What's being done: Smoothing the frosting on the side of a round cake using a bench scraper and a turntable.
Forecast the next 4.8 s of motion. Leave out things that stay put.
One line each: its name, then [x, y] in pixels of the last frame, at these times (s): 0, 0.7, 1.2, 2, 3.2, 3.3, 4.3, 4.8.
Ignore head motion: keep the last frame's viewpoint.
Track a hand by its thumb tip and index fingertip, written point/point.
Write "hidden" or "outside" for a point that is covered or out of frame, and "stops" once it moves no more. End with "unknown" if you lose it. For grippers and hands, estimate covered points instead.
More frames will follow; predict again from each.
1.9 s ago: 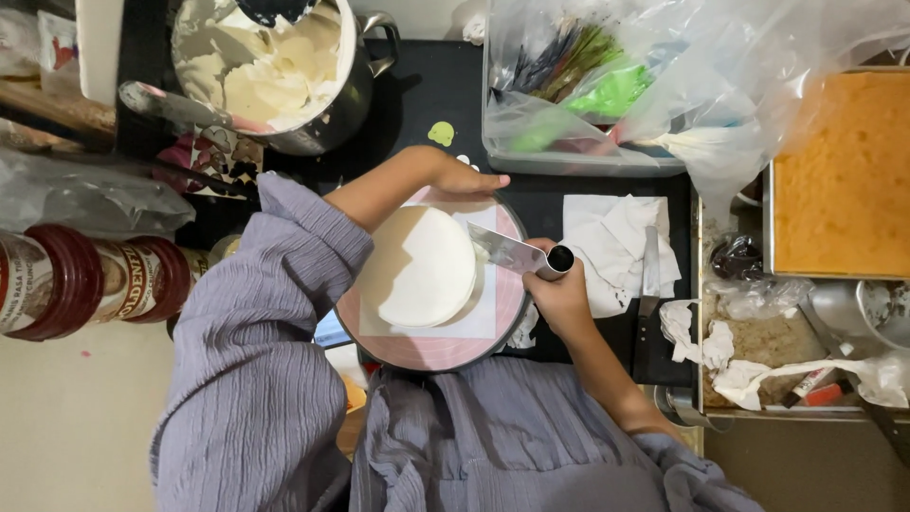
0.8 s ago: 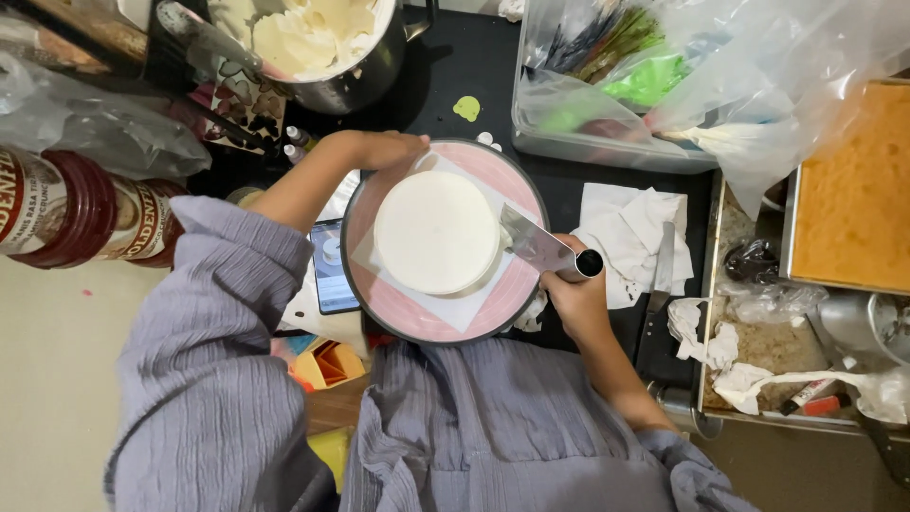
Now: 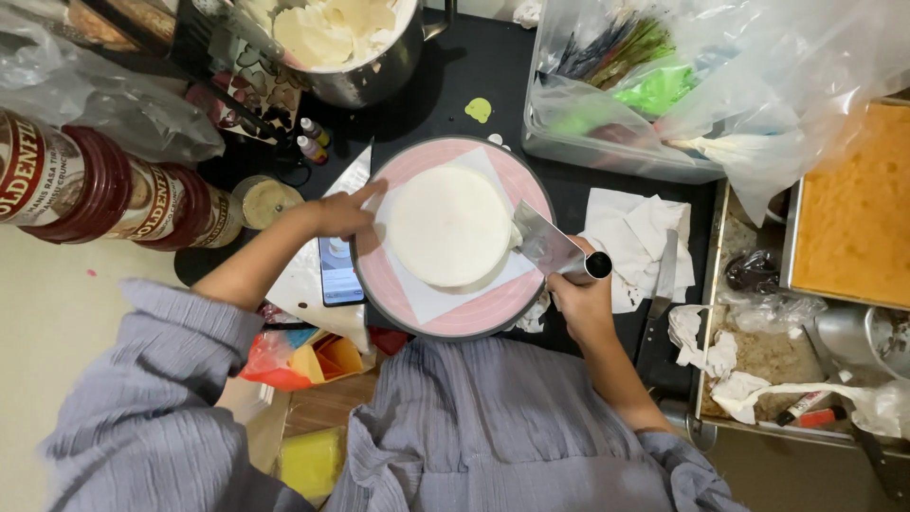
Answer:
metal bench scraper: [557, 247] [555, 248] [556, 249] [554, 256] [553, 261] [553, 261] [751, 329] [596, 322]
left hand: [372, 222]/[386, 191] [378, 308]/[379, 288] [414, 337]/[408, 307] [417, 340]/[415, 330] [437, 349]/[436, 342] [439, 353]/[437, 345] [625, 340]/[625, 335] [598, 294]/[585, 262]
right hand: [548, 294]/[547, 250] [546, 294]/[547, 248] [544, 295]/[546, 247] [543, 300]/[542, 255] [540, 306]/[542, 261] [540, 307]/[542, 261] [757, 355]/[756, 311] [615, 318]/[645, 292]

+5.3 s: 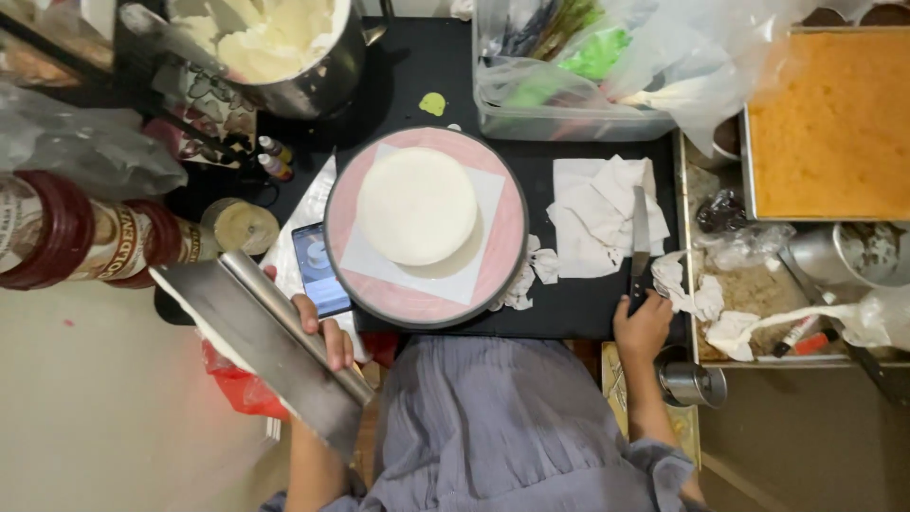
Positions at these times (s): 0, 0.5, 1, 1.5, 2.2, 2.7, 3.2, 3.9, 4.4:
metal bench scraper: [267, 346] [309, 338] [318, 343] [308, 342] [316, 342] [325, 356] [268, 341] [292, 336] [309, 335]
offset spatula with black handle: [640, 253] [650, 291] [653, 279] [601, 226] [571, 245] [585, 241] [538, 269] [402, 309] [384, 129]
left hand: [216, 360]/[265, 261] [284, 339]/[295, 301] [308, 332]/[313, 303] [298, 329]/[303, 299] [302, 326]/[301, 301] [304, 348]/[308, 316] [228, 361]/[204, 348] [225, 372]/[204, 351] [243, 355]/[230, 330]
right hand: [625, 298]/[649, 290] [640, 309]/[652, 301] [619, 304]/[637, 295] [599, 278]/[589, 273] [601, 283]/[591, 265] [605, 293]/[598, 262] [567, 310]/[570, 308] [459, 312]/[450, 294] [433, 176]/[442, 144]

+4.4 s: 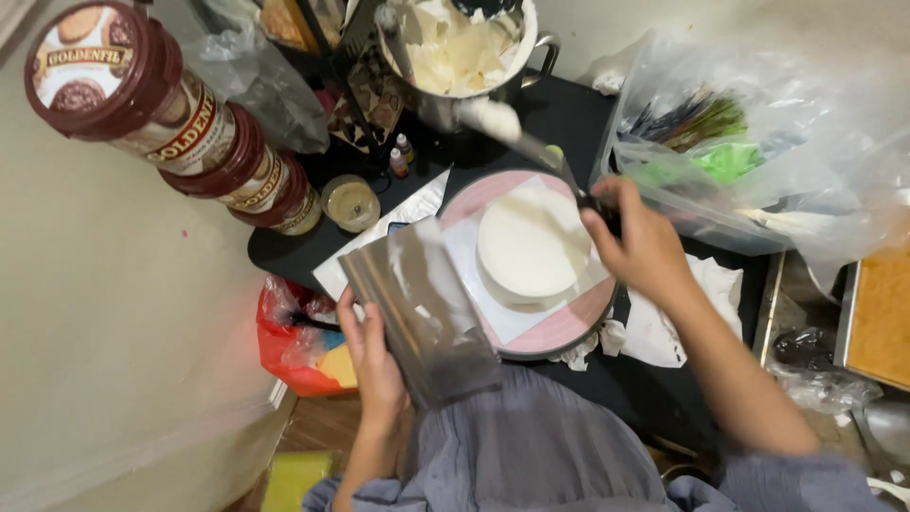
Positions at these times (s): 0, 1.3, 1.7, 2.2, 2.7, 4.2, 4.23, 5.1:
metal bench scraper: [419, 316] [489, 269] [731, 313] [797, 323] [727, 308] [602, 267] [602, 267] [606, 277]
pink cake turntable: [525, 263] [525, 263] [525, 263] [525, 263] [519, 257] [497, 282] stops
round white frosted cake: [533, 242] [533, 242] [533, 242] [533, 242] [521, 240] [493, 268] stops
offset spatula with black handle: [555, 165] [671, 350] hidden hidden hidden [667, 348] stops
left hand: [364, 312]/[354, 287] [459, 252]/[471, 225] [701, 344]/[691, 306] [648, 402]/[654, 402] [500, 351]/[501, 353] [588, 239]/[574, 241] [588, 238]/[575, 240] [580, 220]/[563, 225]
right hand: [584, 217]/[599, 194] [673, 389]/[691, 383] [686, 419]/[690, 399] [826, 362]/[803, 333] [690, 332]/[723, 315] [604, 284]/[603, 264] [605, 284]/[602, 264] [606, 297]/[605, 277]

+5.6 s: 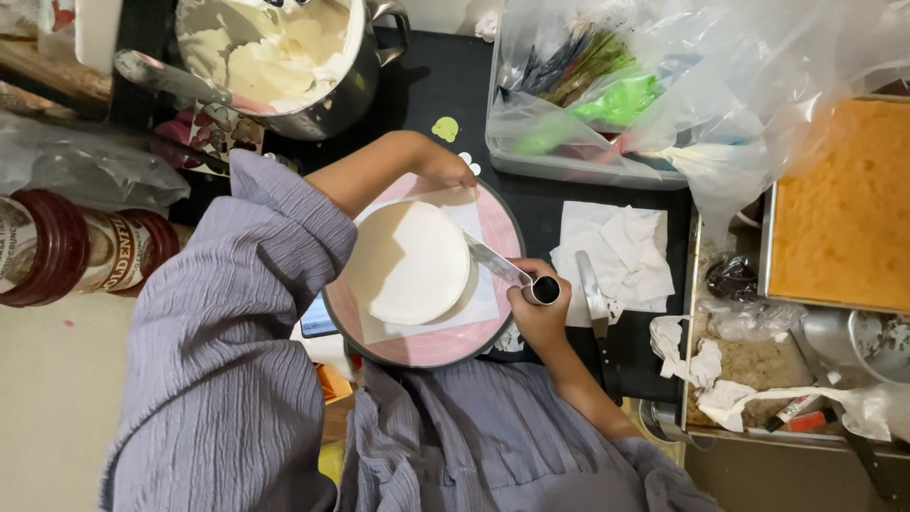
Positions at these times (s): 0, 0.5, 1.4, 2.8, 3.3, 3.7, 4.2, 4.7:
left hand: [468, 186]/[462, 187] [432, 173]/[444, 175] [368, 197]/[387, 173] [369, 356]/[369, 332] [384, 371]/[382, 346] [388, 368]/[379, 340] [405, 372]/[400, 354] [390, 360]/[380, 345]
right hand: [517, 292]/[508, 272] [516, 293]/[509, 272] [516, 297]/[512, 272] [510, 303]/[506, 278] [508, 307]/[505, 281] stops

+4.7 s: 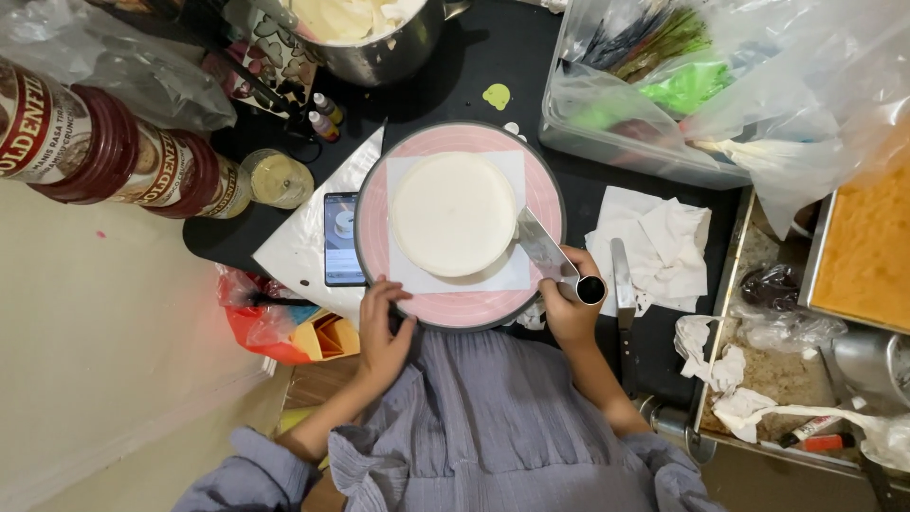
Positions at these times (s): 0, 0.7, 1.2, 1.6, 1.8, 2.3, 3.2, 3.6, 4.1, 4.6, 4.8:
left hand: [416, 317]/[410, 300] [430, 334]/[429, 317] [430, 333]/[423, 310] [438, 332]/[437, 320] [423, 320]/[415, 297] [429, 327]/[430, 316] [439, 333]/[435, 325] [447, 335]/[442, 323] [428, 315]/[425, 312] [413, 306]/[406, 295] [437, 333]/[434, 320]

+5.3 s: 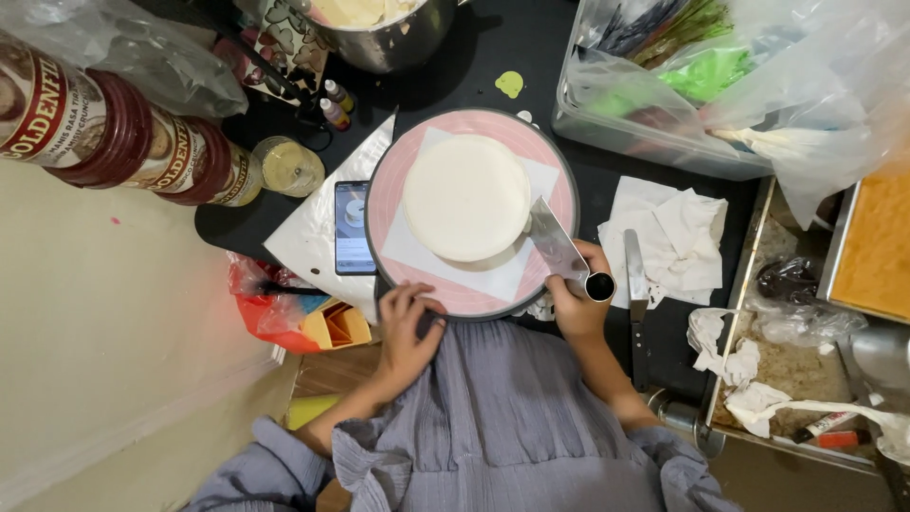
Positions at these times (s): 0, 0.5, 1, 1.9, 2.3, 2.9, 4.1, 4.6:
left hand: [445, 323]/[441, 315] [439, 315]/[435, 306] [442, 322]/[438, 317] [424, 296]/[419, 290] [449, 327]/[446, 322] [447, 316]/[446, 312] [443, 312]/[440, 311] [451, 324]/[445, 317]

